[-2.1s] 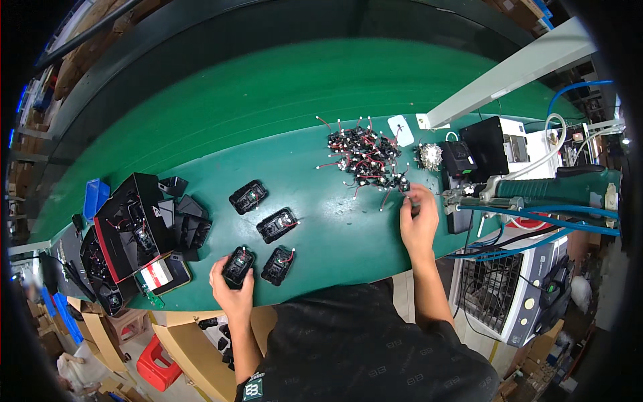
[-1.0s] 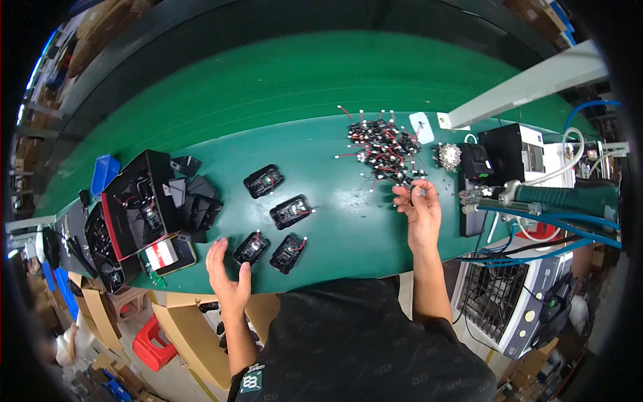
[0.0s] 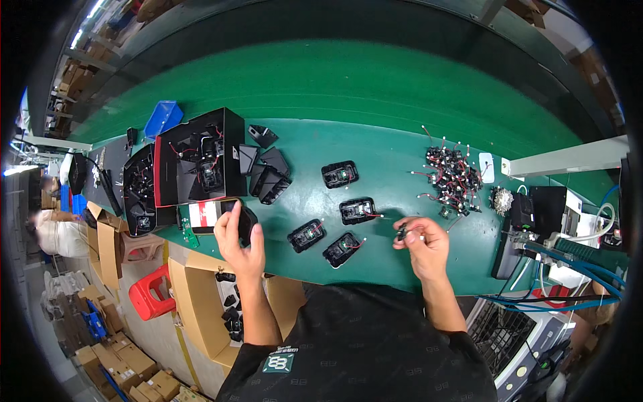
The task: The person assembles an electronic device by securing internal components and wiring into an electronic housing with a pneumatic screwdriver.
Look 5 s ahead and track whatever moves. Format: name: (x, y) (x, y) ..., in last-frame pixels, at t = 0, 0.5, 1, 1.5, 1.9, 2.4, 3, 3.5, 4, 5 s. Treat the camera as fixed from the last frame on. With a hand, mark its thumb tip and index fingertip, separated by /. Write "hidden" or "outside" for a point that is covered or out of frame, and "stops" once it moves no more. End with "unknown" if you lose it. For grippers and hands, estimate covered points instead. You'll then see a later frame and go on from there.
black plastic housing: (244, 223) (332, 248) (338, 249) (306, 230) (286, 210) (295, 210) stops
black plastic housing: (275, 188) (275, 188) (275, 188) (275, 188) (275, 188) (271, 181) (330, 240) (360, 256) (346, 262) (350, 247)
small black component with red wire: (404, 234) (348, 241) (342, 228) hidden hidden hidden hidden hidden hidden hidden
small black component with red wire: hidden hidden hidden (446, 213) (441, 219) (436, 229) (344, 267) (362, 268) (352, 277) (358, 234)
left hand: (259, 227)/(239, 206) (340, 252)/(323, 230) (341, 243)/(335, 232) (314, 234)/(296, 213) (287, 224)/(274, 201) (269, 194)/(260, 184) (323, 250)/(303, 226) (364, 271)/(354, 238) (349, 277)/(338, 243) (345, 257)/(337, 235)
right hand: (405, 235)/(403, 229) (349, 248)/(356, 245) (342, 240)/(350, 238) (382, 242)/(385, 228) (435, 223)/(442, 213) (427, 231)/(436, 226) (340, 274)/(347, 262) (365, 272)/(371, 260) (362, 278)/(361, 267) (359, 244)/(368, 240)

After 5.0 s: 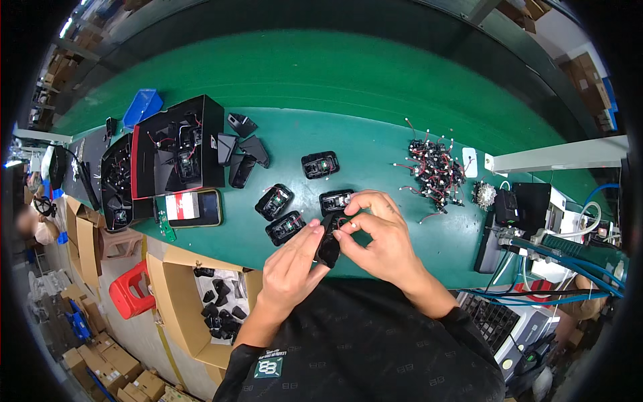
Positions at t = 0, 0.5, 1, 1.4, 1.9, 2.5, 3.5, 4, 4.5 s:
black plastic housing: (331, 239) (326, 248) (275, 242) (248, 233) (247, 226) stops
black plastic housing: (241, 170) (241, 170) (241, 170) (241, 170) (241, 170) (240, 170) (330, 246) (322, 259) (329, 257)
small black component with red wire: hidden hidden (442, 205) (441, 211) (446, 214) (452, 220) (363, 241) (372, 236) (371, 246)
left hand: (325, 250)/(318, 227) (323, 252)/(314, 231) (277, 254)/(255, 232) (249, 244)/(231, 227) (238, 242)/(220, 220) (240, 178)/(226, 159) (336, 270)/(327, 214) (336, 289)/(317, 236) (342, 273)/(331, 233)
right hand: (340, 236)/(349, 232) (330, 240)/(340, 236) (371, 243)/(378, 230) (434, 215)/(446, 211) (449, 219)/(451, 207) (444, 218)/(454, 202) (357, 251)/(356, 235) (370, 242)/(374, 233) (378, 239)/(373, 235)

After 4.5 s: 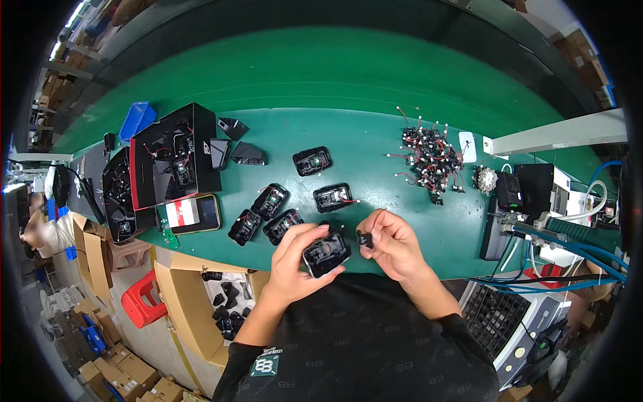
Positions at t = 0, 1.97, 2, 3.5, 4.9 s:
black plastic housing: (327, 253) (283, 177) (283, 170) (303, 120) (303, 120)
black plastic housing: (248, 154) (248, 154) (248, 154) (247, 166) (341, 235)
small black component with red wire: hidden (435, 198) (436, 199) (413, 208) (363, 226)
left hand: (342, 268)/(326, 229) (286, 196)/(272, 167) (283, 186)/(270, 156) (240, 165)/(237, 158) (348, 261)/(333, 218)
right hand: (375, 231)/(370, 228) (431, 209)/(439, 202) (434, 208)/(444, 201) (416, 212)/(418, 202) (365, 230)/(373, 222)

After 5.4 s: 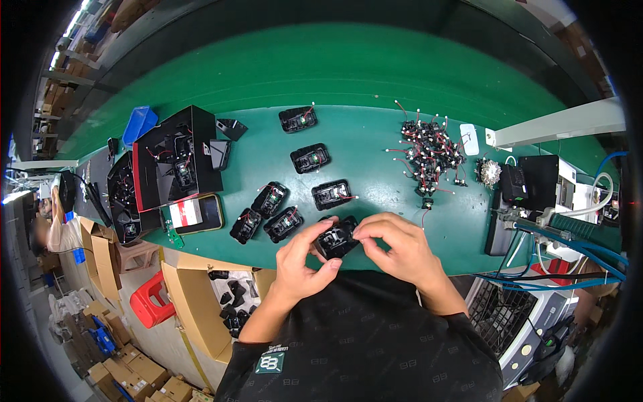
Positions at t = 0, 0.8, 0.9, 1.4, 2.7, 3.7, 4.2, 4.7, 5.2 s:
black plastic housing: (338, 238) (341, 235) (340, 236) (331, 230) (267, 156) stops
black plastic housing: (231, 129) (231, 129) (231, 129) (231, 129) (227, 130) (315, 266) (319, 256) (323, 268) (323, 229)
small black component with red wire: (354, 232) (351, 226) (349, 224) (339, 218) hidden hidden hidden hidden hidden
small black component with red wire: (427, 203) (427, 203) (427, 203) (427, 203) (424, 214) (322, 258) (320, 248) (327, 256) hidden
left hand: (339, 259)/(327, 222) (349, 261)/(331, 228) (349, 260)/(331, 228) (340, 253)/(319, 220) (230, 132)/(210, 113) (307, 262)/(324, 236) (310, 250)/(326, 233) (308, 250)/(325, 241) (322, 244)/(312, 211)
right hand: (362, 240)/(359, 233) (357, 230)/(357, 218) (353, 228)/(353, 216) (343, 227)/(339, 204) (424, 217)/(429, 213) (332, 264)/(330, 255) (327, 251)/(329, 243) (334, 251)/(324, 236) (379, 214)/(383, 202)

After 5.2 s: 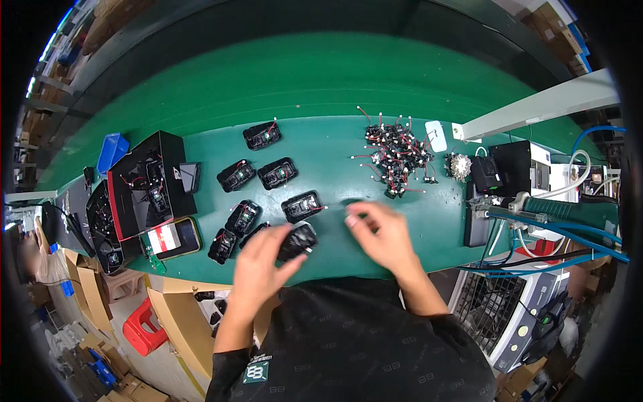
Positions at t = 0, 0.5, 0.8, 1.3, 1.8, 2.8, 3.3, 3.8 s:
black plastic housing: (296, 242) (207, 203) (214, 204) stops
black plastic housing: (190, 177) (190, 177) (190, 177) (190, 177) (187, 173) (310, 266) (301, 261) (314, 287)
small black component with red wire: (393, 191) (395, 186) (403, 186) (416, 189) (408, 190) (326, 266) (328, 252) (322, 258)
left hand: (298, 256)/(284, 225) (212, 213)/(196, 192) (218, 215)/(200, 195) (205, 188)/(189, 177) (192, 180)/(185, 171) (315, 284)/(297, 270) (317, 280)/(284, 235) (327, 307)/(317, 262)
right hand: (352, 222)/(355, 209) (399, 199)/(403, 189) (403, 193)/(412, 191) (416, 195)/(417, 185) (407, 200)/(409, 191) (330, 269)/(332, 262) (337, 255)/(336, 249) (332, 261)/(331, 253)

